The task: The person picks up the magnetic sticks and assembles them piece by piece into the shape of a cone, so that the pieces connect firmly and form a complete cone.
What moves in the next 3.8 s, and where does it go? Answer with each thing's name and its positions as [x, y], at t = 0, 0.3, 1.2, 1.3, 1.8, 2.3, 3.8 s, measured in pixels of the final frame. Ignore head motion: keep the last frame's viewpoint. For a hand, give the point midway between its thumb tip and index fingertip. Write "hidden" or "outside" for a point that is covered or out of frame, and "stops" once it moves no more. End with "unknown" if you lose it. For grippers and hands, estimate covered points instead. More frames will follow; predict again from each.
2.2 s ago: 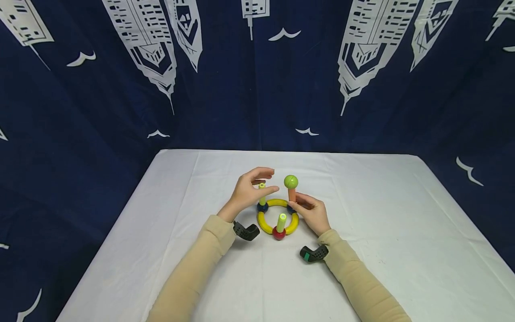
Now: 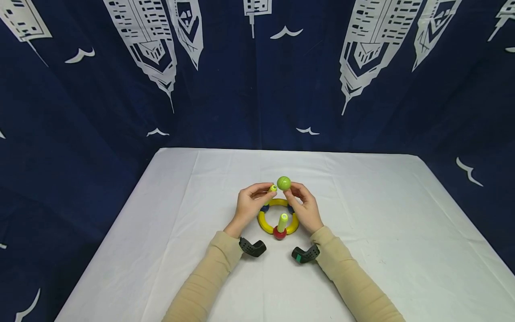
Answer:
green magnetic ball: [284, 183] [281, 185] [282, 185] [282, 185] [278, 188] [275, 192] [280, 188]
lime green magnetic stick: [270, 195] [271, 197] [271, 198] [271, 198] [268, 203] [265, 208] [269, 203]
lime green magnetic stick: [282, 223] [282, 223] [281, 223] [282, 222] [282, 219] [282, 218] [286, 206]
left hand: [279, 189] [281, 191] [285, 182] [286, 182] [283, 186] [280, 190] [271, 207]
right hand: [291, 188] [289, 190] [289, 221] [288, 222] [288, 217] [288, 215] [290, 204]

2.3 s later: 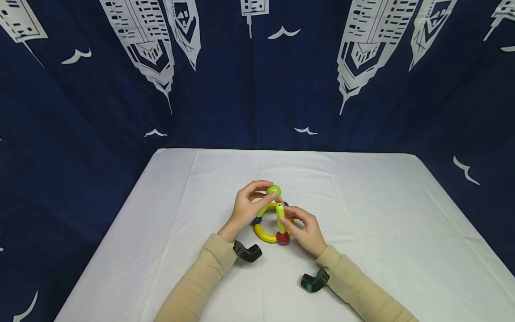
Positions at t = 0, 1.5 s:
lime green magnetic stick: [281, 218] [284, 206]
left hand: [278, 190] [269, 207]
right hand: [286, 215] [289, 204]

